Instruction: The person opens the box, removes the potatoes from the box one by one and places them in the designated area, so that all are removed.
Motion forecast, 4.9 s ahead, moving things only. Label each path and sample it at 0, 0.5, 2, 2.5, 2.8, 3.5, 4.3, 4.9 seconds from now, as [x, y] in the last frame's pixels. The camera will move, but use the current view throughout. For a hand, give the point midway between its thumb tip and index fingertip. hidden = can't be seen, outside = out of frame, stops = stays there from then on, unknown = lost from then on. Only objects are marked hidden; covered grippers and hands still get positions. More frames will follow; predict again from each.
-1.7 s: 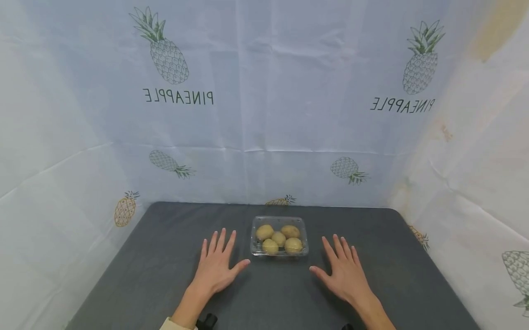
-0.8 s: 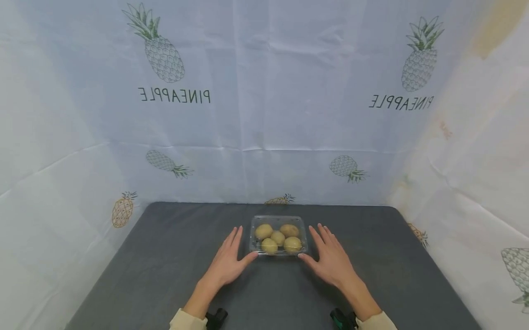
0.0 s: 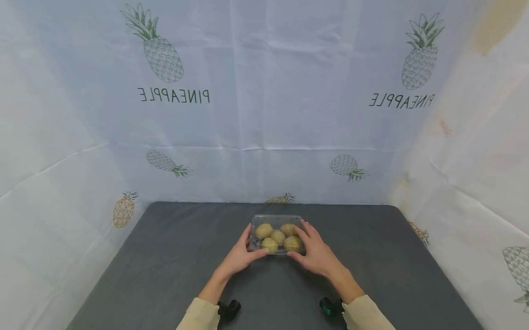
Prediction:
right hand: [291, 243] [290, 242] [291, 237] [293, 232] [294, 225] [304, 213] [304, 206] [304, 208]

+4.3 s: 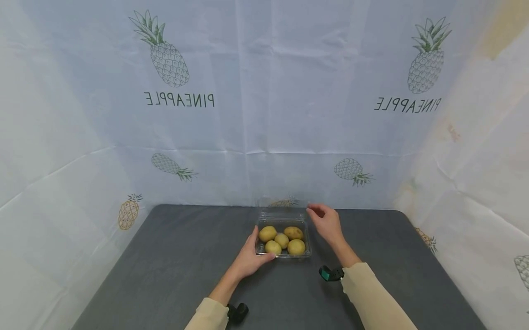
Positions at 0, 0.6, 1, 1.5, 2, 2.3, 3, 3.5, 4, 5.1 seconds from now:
right hand: [308, 210] [308, 212] [306, 215] [306, 218] [308, 218] [307, 216] [288, 230] [277, 241] [272, 236] [263, 236]

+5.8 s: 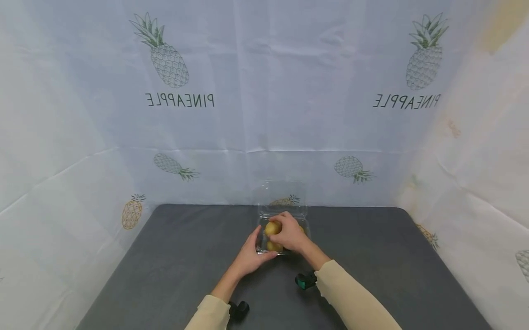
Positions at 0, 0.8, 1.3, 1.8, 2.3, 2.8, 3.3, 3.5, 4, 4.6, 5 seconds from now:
yellow potato: [273, 228] [288, 227] [300, 227] [315, 226] [323, 227] [324, 231] stops
right hand: [269, 231] [285, 229] [297, 230] [313, 227] [322, 228] [322, 232] [324, 231] [324, 229] [315, 225] [298, 231] [285, 238]

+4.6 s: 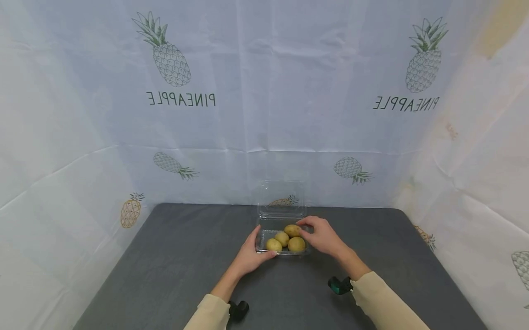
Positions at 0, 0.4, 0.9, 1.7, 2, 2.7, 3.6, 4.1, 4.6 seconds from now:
yellow potato: [274, 246] [274, 246] [274, 246] [271, 244] [270, 243] [270, 238] [279, 234] [289, 234] [299, 235]
right hand: [297, 231] [285, 238] [277, 243] [270, 245] [266, 245] [265, 241] [275, 236] [284, 236] [295, 236]

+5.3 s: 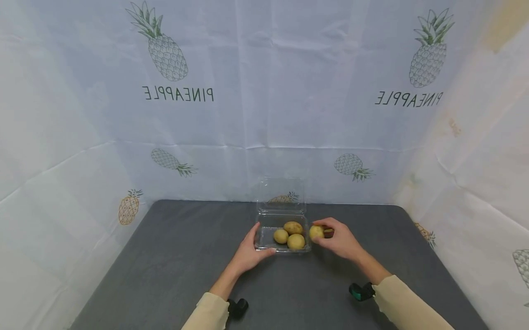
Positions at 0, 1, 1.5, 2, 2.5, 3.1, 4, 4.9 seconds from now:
yellow potato: [317, 233] [341, 228] [340, 232] stops
right hand: [314, 234] [341, 227] [339, 230] [343, 230] [341, 224] [325, 222] [297, 226] [283, 234]

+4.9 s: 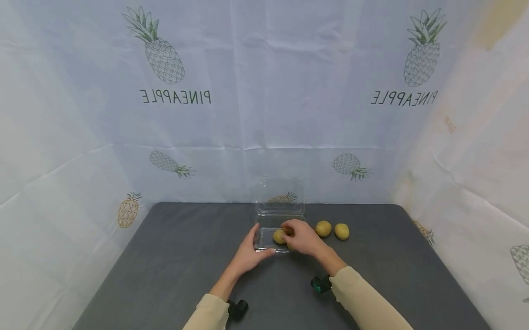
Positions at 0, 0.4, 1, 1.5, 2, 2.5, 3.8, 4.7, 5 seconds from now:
small yellow potato: [279, 237] [279, 236] [275, 237] [272, 238] [273, 236] [275, 235] [292, 236] [316, 236] [328, 233]
right hand: [281, 235] [278, 237] [272, 239] [270, 240] [271, 238] [274, 237] [291, 236] [317, 237] [328, 233]

